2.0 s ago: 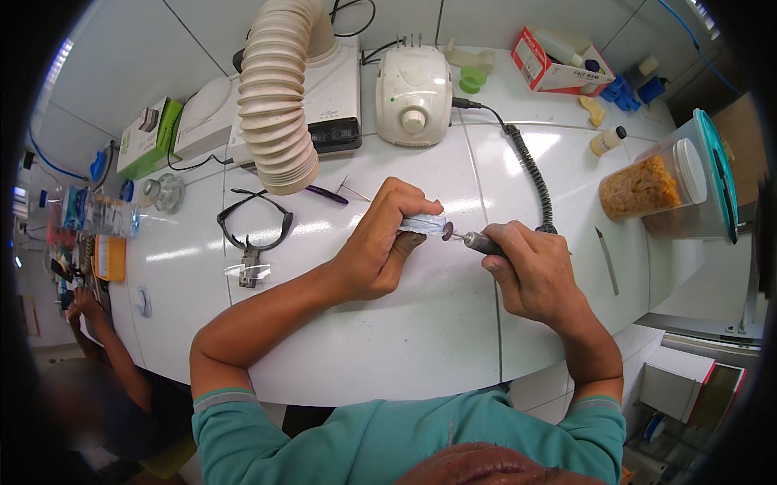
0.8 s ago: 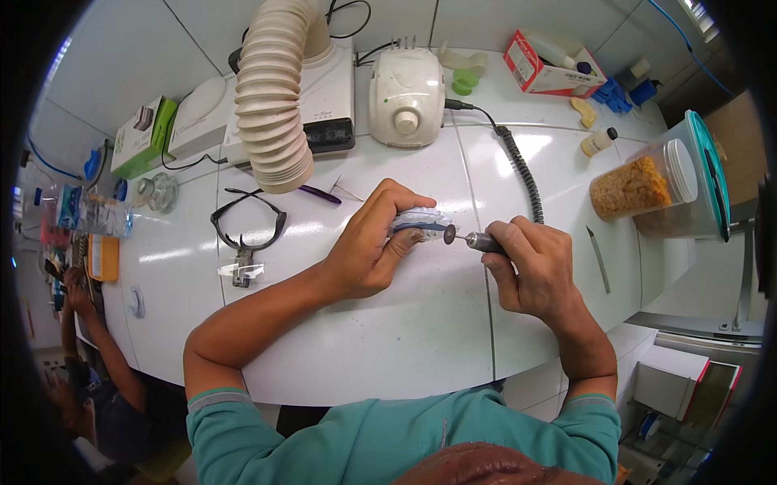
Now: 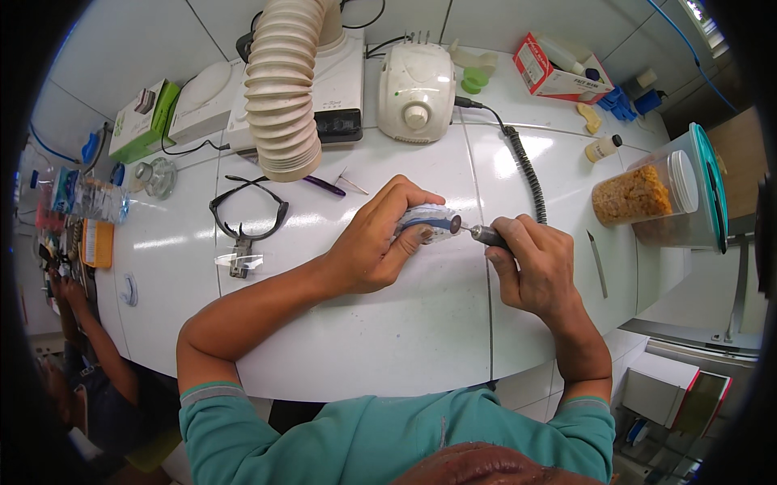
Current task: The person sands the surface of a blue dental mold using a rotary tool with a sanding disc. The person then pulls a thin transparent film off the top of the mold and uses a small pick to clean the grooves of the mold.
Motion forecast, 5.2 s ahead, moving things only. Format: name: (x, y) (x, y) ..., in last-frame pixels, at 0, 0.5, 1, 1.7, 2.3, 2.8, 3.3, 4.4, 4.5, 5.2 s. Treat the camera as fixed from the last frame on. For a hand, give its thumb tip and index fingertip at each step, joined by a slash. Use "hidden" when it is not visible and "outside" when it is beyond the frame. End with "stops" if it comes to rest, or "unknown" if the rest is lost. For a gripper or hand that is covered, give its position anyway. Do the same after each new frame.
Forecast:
blue dental mold with clear plastic film: (427, 222) (429, 225) (429, 223) (438, 222) (441, 227) (447, 225) (430, 207) (428, 206) (427, 206) (444, 226)
black rotary handpiece with sanding disc: (510, 241) (510, 241) (509, 240) (498, 265) (491, 272) (502, 271) (544, 183) (520, 188) (521, 187) (525, 193)
left hand: (428, 229)/(436, 206) (428, 232)/(439, 209) (428, 232)/(437, 209) (422, 231)/(447, 215) (421, 229)/(445, 213) (424, 229)/(449, 216) (402, 215)/(429, 218) (415, 223)/(418, 203) (415, 222)/(418, 202) (427, 242)/(431, 216)

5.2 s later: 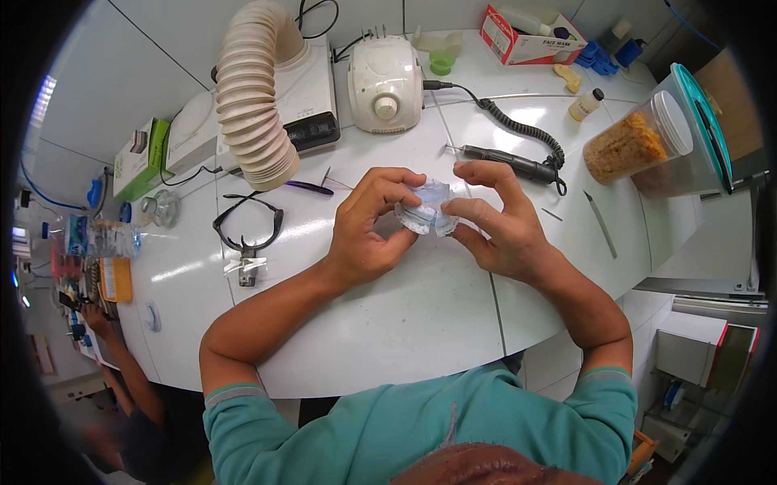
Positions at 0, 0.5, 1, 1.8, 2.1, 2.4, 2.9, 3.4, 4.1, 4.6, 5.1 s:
blue dental mold with clear plastic film: (430, 207) (426, 206) (436, 209) (455, 199) (448, 215) (419, 207) (428, 220) (425, 223) (423, 220) (424, 206) (417, 219)
left hand: (418, 226)/(414, 200) (426, 232)/(427, 222) (417, 228)/(426, 218) (428, 227)/(412, 186) (424, 232)/(426, 203) (426, 227)/(413, 206) (433, 257)/(422, 208) (429, 254)/(423, 184) (434, 257)/(412, 173) (438, 233)/(424, 186) (433, 235)/(418, 204)
right hand: (454, 230)/(449, 202) (450, 225)/(440, 198) (455, 225)/(442, 192) (478, 209)/(464, 188) (463, 221)/(453, 191) (458, 207)/(452, 189) (453, 222)/(450, 198) (448, 230)/(444, 224) (457, 213)/(453, 210) (457, 207)/(443, 181) (451, 236)/(440, 193)

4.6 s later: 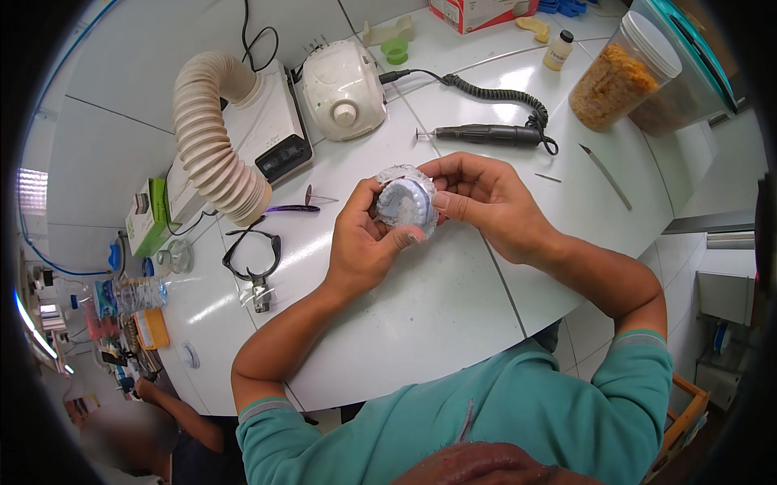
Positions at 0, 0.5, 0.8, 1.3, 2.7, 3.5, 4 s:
blue dental mold with clear plastic film: (404, 202) (401, 216) (400, 224) (405, 234) (413, 216) (414, 210) (407, 230)
left hand: (423, 226)/(404, 182) (419, 229)/(402, 201) (424, 242)/(407, 216) (431, 255)/(414, 231) (411, 218)/(384, 201) (416, 219)/(386, 209) (424, 240)/(411, 220)
right hand: (435, 196)/(419, 172) (438, 226)/(419, 185) (438, 230)/(429, 212) (439, 230)/(440, 224) (432, 203)/(431, 200) (437, 195)/(437, 195) (432, 213)/(433, 212)

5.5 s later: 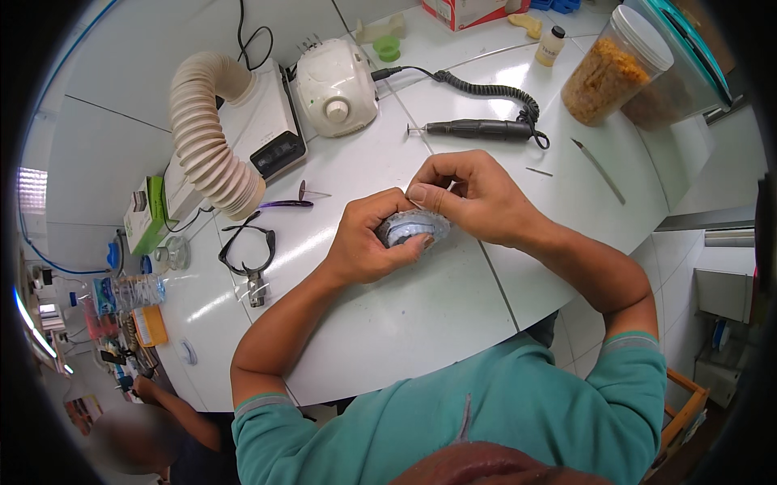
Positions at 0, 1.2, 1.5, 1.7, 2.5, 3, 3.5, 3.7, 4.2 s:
blue dental mold with clear plastic film: (413, 228) (419, 221) (418, 220) (417, 221) (373, 192) (378, 189) (388, 194) stops
black rotary handpiece with sanding disc: (478, 129) (478, 129) (478, 129) (478, 129) (478, 127) (477, 123) (479, 177) stops
left hand: (422, 238)/(417, 222) (423, 221)/(390, 169) (415, 222)/(409, 191) (410, 221)/(407, 195) (378, 201)/(365, 178) (381, 199)/(365, 178) (384, 206)/(376, 187) stops
right hand: (415, 195)/(421, 194) (414, 190)/(416, 203) (411, 185)/(412, 199) (411, 184)/(410, 199) (482, 133)/(478, 107) (482, 139)/(467, 108) (454, 197)/(451, 167) (451, 193)/(459, 169) (445, 200)/(460, 174)

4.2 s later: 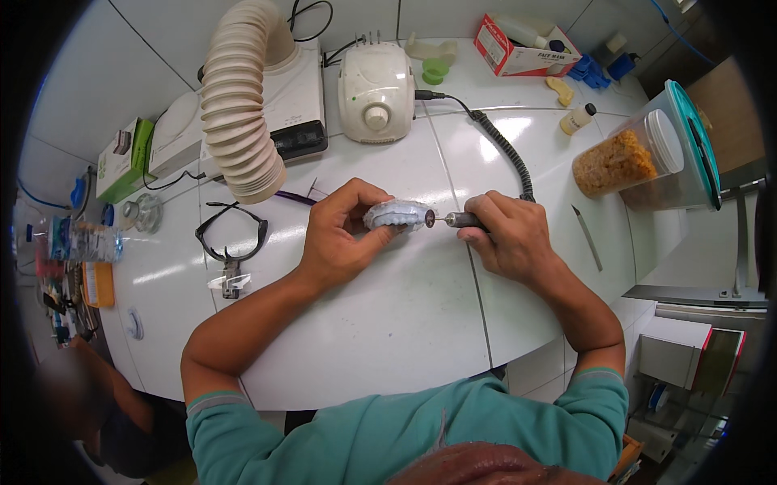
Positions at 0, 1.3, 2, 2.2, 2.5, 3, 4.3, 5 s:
black rotary handpiece with sanding disc: (488, 221) (485, 218) (511, 166) (510, 166) (509, 168) (514, 164) stops
left hand: (395, 229)/(390, 206) (404, 231)/(397, 204) (399, 222)/(394, 195) (396, 216)/(389, 187) (396, 214)/(392, 185) (395, 200)/(392, 176) (407, 217)/(401, 203) (407, 220)/(398, 211)
right hand: (453, 235)/(472, 215) (451, 232)/(471, 214) (500, 171)/(505, 148) (497, 174)/(496, 150) (498, 174)/(493, 151) (502, 166)/(499, 136) (426, 219)/(435, 201) (420, 223)/(436, 203)

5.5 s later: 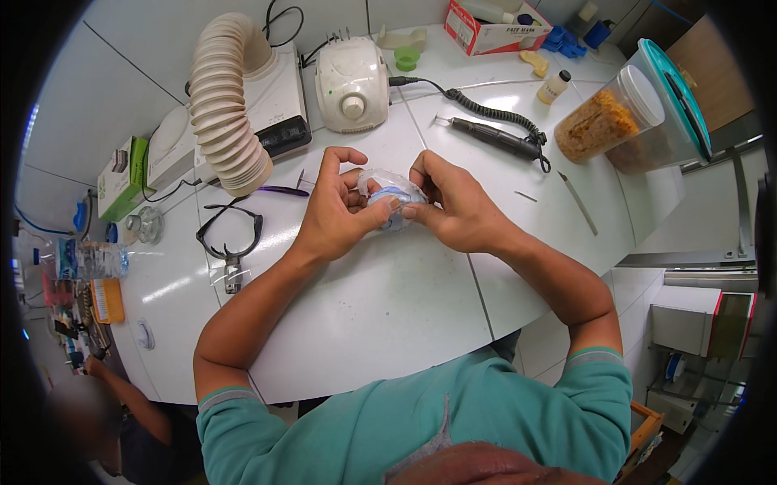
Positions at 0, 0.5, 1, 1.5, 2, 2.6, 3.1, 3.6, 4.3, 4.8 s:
blue dental mold with clear plastic film: (391, 200) (393, 203) (394, 202) (395, 196) (396, 173) (402, 181) (390, 197) (395, 207) stops
left hand: (388, 202)/(369, 165) (394, 211)/(384, 198) (395, 209)/(384, 197) (399, 197)/(384, 171) (374, 163)/(364, 150) (387, 192)/(379, 174) (390, 198)/(378, 194) (395, 206)/(379, 205) (398, 214)/(382, 211) (391, 208)/(377, 207)
right hand: (407, 211)/(420, 187) (408, 222)/(420, 201) (409, 219)/(416, 202) (407, 209)/(411, 197) (417, 185)/(413, 157) (420, 193)/(419, 170) (409, 209)/(415, 184) (408, 216)/(425, 195) (408, 227)/(424, 207) (408, 220)/(425, 204)

